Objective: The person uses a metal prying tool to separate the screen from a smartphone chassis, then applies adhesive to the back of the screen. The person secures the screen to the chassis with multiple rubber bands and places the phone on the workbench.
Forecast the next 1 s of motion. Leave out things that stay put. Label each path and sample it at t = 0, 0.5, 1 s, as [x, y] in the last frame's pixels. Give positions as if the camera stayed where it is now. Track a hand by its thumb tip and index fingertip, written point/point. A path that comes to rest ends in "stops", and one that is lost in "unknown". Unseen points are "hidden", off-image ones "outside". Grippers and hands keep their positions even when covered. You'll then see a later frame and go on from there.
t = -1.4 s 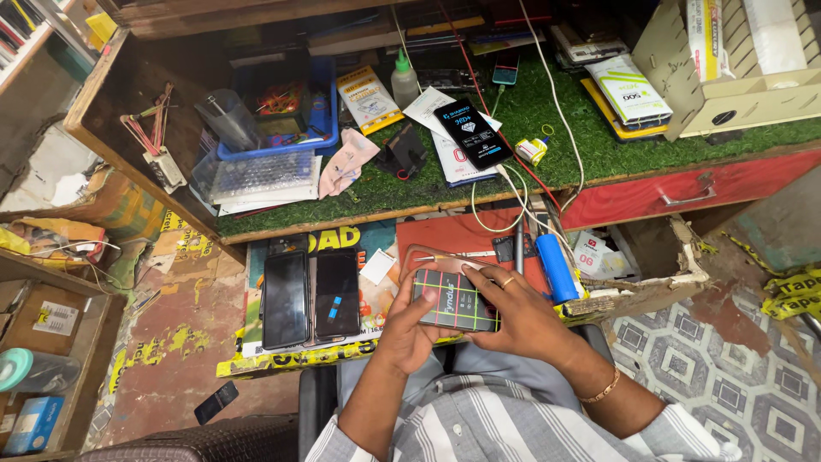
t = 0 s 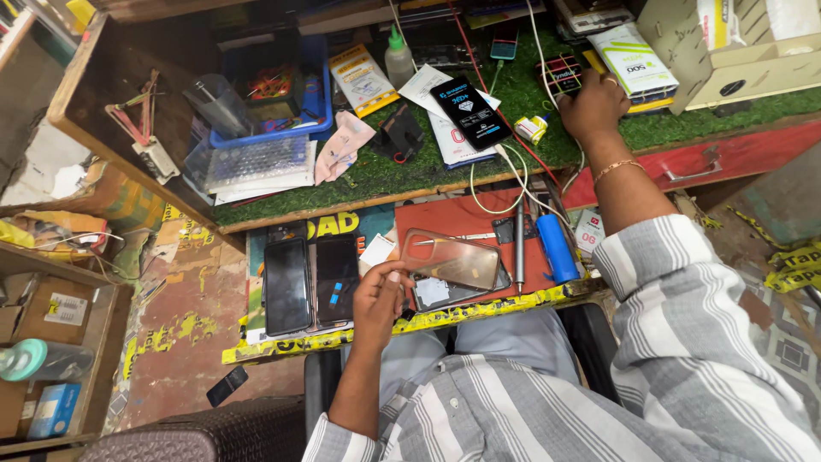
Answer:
smartphone wrapped in rubber bands: [566, 77] [571, 99] [571, 99]
left hand: [396, 275]/[403, 265] [395, 278]/[402, 268] [378, 290]/[388, 282]
right hand: [566, 94]/[587, 67] [462, 172]/[456, 163] [488, 242]/[480, 233]

